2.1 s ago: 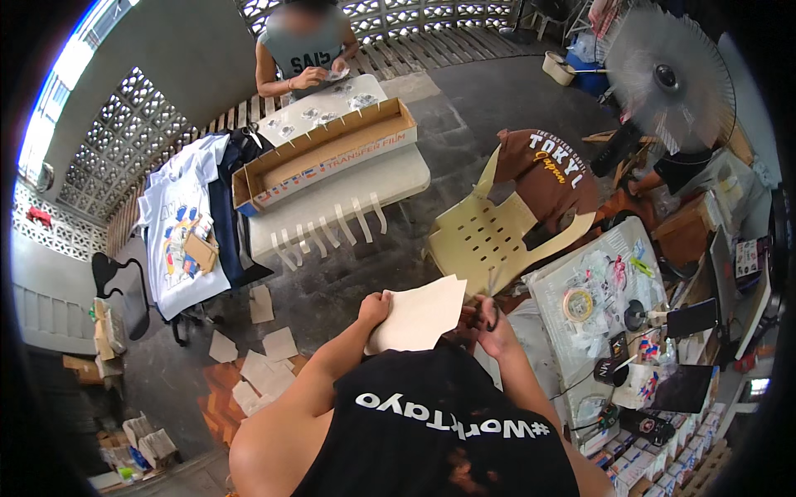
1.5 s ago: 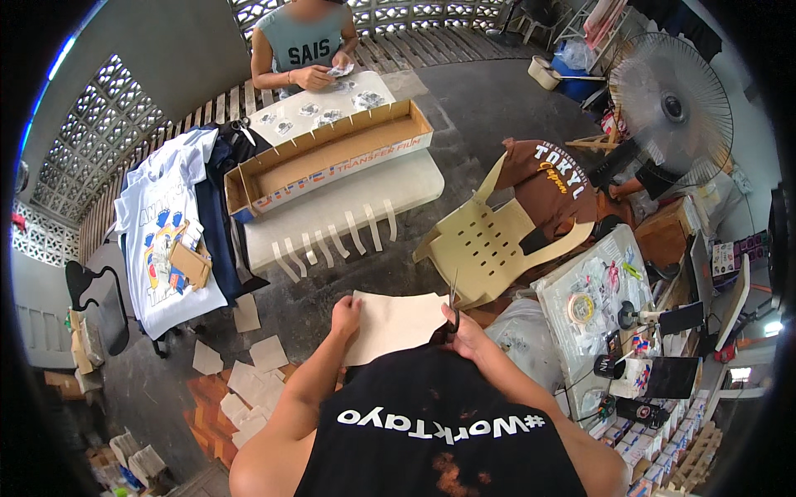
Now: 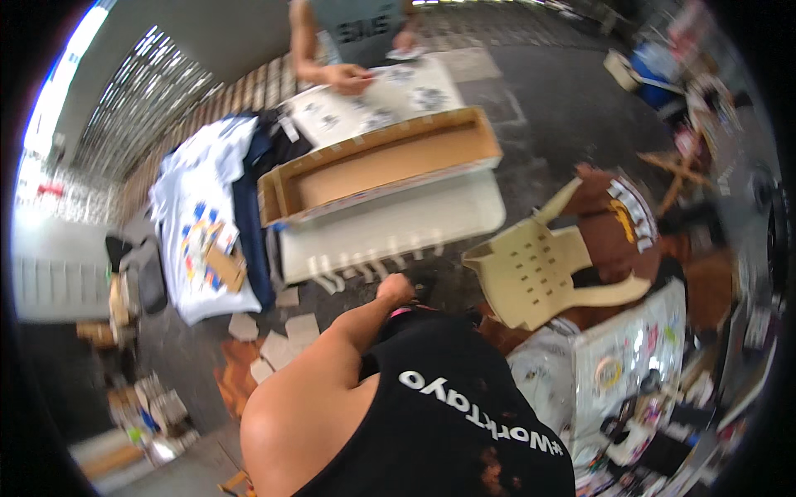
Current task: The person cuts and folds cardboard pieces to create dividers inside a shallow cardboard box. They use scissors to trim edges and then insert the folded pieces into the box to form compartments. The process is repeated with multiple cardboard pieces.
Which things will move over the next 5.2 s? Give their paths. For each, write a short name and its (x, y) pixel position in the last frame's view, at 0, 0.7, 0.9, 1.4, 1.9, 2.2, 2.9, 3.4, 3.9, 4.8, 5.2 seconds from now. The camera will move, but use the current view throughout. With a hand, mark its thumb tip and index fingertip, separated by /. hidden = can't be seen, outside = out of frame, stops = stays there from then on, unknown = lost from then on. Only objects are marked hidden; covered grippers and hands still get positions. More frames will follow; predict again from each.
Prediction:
black-handled scissors: hidden (517, 306) (523, 323) (516, 340) (511, 349) (519, 340) (531, 387) (549, 315) (542, 334) (583, 350) hidden
beige paper sheet: hidden (509, 310) (508, 313) (506, 321) (504, 329) (503, 334) (513, 369) (522, 284) (536, 270) stops
left hand: (409, 291)/(404, 293) (273, 219)/(280, 217) (250, 212)/(251, 211) (264, 206)/(261, 205) (360, 261)/(367, 251) (359, 284)/(362, 277) (375, 302)/(373, 298) (434, 292)/(429, 286) (385, 304)/(379, 301) (368, 333)/(367, 334) (328, 302)/(329, 300)
right hand: (499, 396)/(504, 387) (514, 334)/(517, 317) (521, 352)/(523, 344) (514, 362)/(514, 352) (511, 374)/(513, 363) (511, 360)/(517, 346) (521, 398)/(530, 393) (538, 325)/(549, 320) (533, 351)/(541, 340) (588, 354)/(594, 355) (566, 300)/(574, 295)

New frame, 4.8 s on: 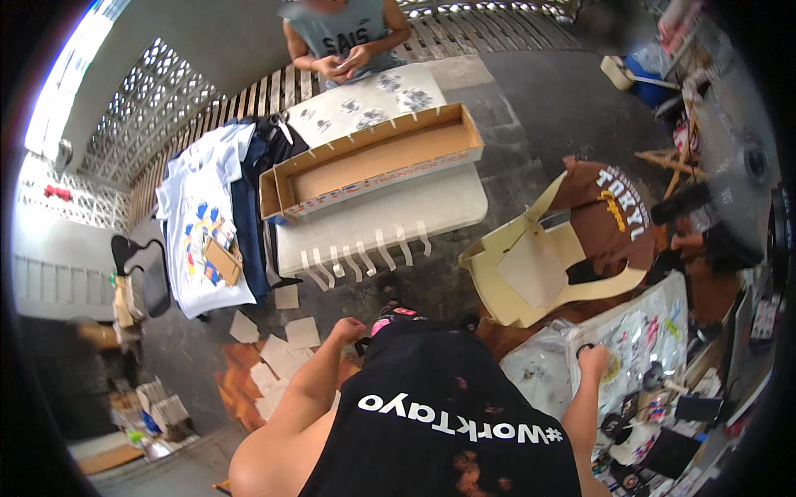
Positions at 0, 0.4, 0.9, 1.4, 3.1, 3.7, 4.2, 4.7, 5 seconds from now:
slotted cardboard divider with printed back: (223, 261) (223, 261) (228, 256) (284, 210) (333, 230) (368, 217) stops
strip of masking tape: (311, 270) (311, 270) (311, 270) (311, 270) (311, 270) (311, 270) (321, 265) (333, 272) (363, 251)
left hand: (366, 326)/(364, 328) (325, 291)/(327, 290) (241, 257)/(225, 269) (280, 238)/(267, 205) (306, 238)/(310, 235) (331, 218)/(327, 213) (322, 275)/(327, 279) (333, 281)/(336, 280) (346, 260)/(347, 257)
right hand: (588, 351)/(595, 352) (563, 293)/(571, 288) (421, 278)/(427, 268) (410, 255)/(415, 246) (335, 226)/(340, 226) (402, 219)/(407, 220) (356, 259)/(361, 258) (335, 272)/(339, 273) (387, 248)/(389, 248)

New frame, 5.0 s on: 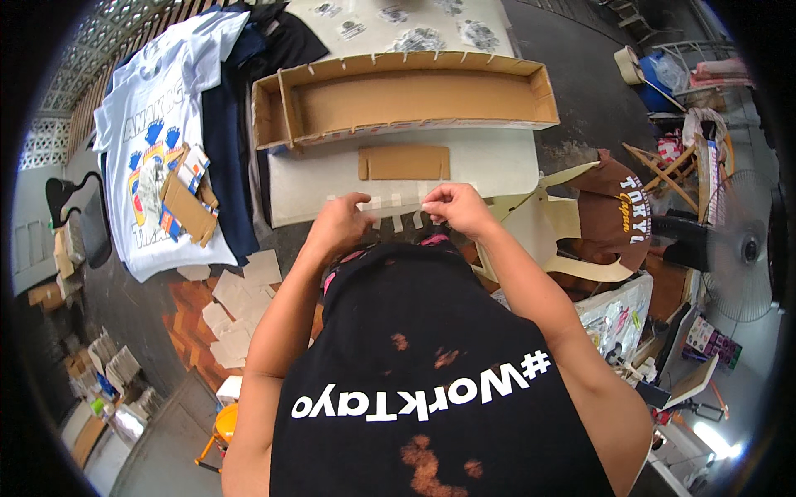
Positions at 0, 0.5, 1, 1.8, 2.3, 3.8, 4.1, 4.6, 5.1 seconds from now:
strip of masking tape: (396, 209) (406, 184) stops
left hand: (371, 217)/(367, 210) (368, 184)/(364, 188) (363, 189)/(359, 194) (366, 180)/(356, 184) (366, 180)/(356, 183) (366, 184)/(359, 186) (367, 182)/(360, 184) (366, 177)/(358, 180) (368, 177)/(360, 177)
right hand: (424, 208)/(425, 208) (442, 185)/(443, 183) (440, 191)/(443, 189) (441, 185)/(447, 181) (441, 186)/(447, 182) (447, 188)/(450, 184) (447, 187)/(450, 185) (439, 185)/(449, 184) (439, 186)/(448, 184)

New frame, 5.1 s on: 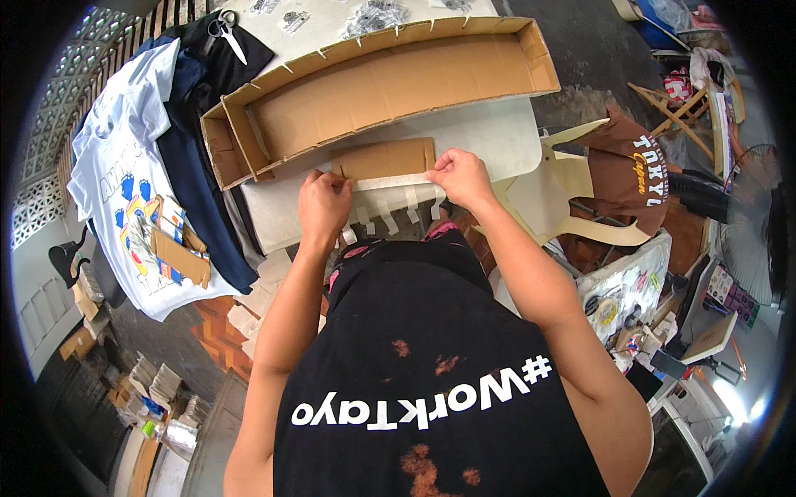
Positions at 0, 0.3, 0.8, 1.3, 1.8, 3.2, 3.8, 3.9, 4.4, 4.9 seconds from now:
left hand: (348, 183)/(341, 183) (349, 183)/(341, 184) (348, 182)/(340, 184) (348, 183)/(340, 184) (343, 194)/(341, 192) (339, 184)/(337, 185) (361, 214)/(369, 182) (390, 212)/(407, 178) (333, 210)/(339, 183) (330, 193)/(337, 178)
right hand: (429, 176)/(439, 170) (428, 176)/(438, 170) (427, 174)/(439, 170) (428, 174)/(439, 170) (428, 180)/(432, 176) (426, 176)/(431, 174) (426, 176)/(432, 173) (426, 176)/(432, 173) (428, 174)/(430, 173) (478, 174)/(483, 175)

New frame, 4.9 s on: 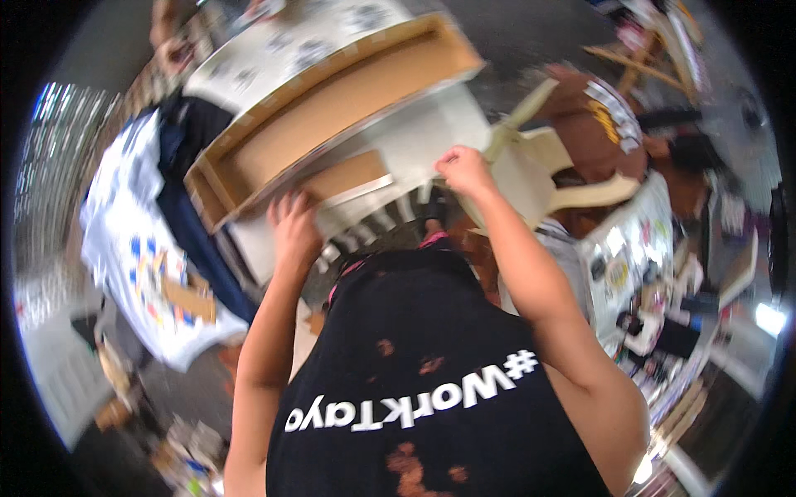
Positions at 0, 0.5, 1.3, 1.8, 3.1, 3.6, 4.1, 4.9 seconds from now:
black-handled scissors: hidden (599, 254) (441, 248) (411, 248) (389, 184) (363, 168) (393, 164) (393, 164)
slotted cardboard divider with printed back: (346, 178) (346, 178) (349, 176) (313, 193) (275, 207) (282, 222) (280, 206) (310, 214)
strip of masking tape: (354, 193) (354, 193) (363, 191) (327, 209) (287, 224) (294, 239) (288, 219) (322, 223)
left hand: (306, 223)/(310, 209) (292, 210)/(290, 206) (341, 186)/(333, 161) (300, 183)/(296, 170) (259, 202)/(254, 194) (264, 221)/(261, 213) (271, 225)/(262, 217) (297, 229)/(285, 213)
right hand: (434, 169)/(439, 169) (600, 273)/(599, 275) (446, 283)/(434, 256) (416, 280)/(414, 249) (413, 198)/(405, 178) (381, 177)/(373, 166) (312, 191)/(304, 189) (326, 199)/(319, 197)

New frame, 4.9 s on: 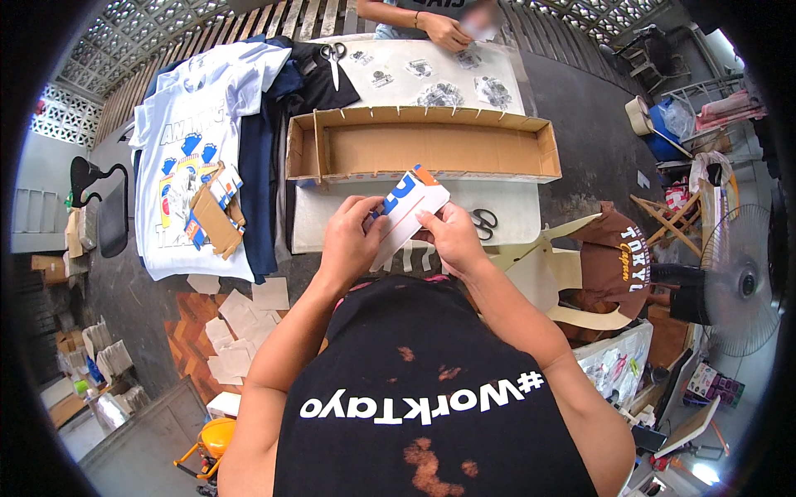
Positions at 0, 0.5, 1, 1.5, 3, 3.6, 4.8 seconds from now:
slotted cardboard divider with printed back: (402, 214) (384, 250) (378, 164) (354, 138) (351, 121) (350, 138) (338, 150)
strip of masking tape: (412, 226) (394, 260) (362, 169) (344, 143) (358, 122) hidden hidden
left hand: (382, 219)/(380, 201) (377, 231)/(381, 233) (344, 175)/(354, 180) (300, 131)/(306, 127) (313, 138)/(321, 136) (338, 116)/(344, 126) (334, 119)/(341, 129)
right hand: (418, 211)/(410, 207) (412, 265)/(398, 245) (385, 165)/(393, 165) (357, 133)/(368, 138) (357, 118)/(353, 121) (357, 135)/(352, 138) (345, 156)/(343, 155)

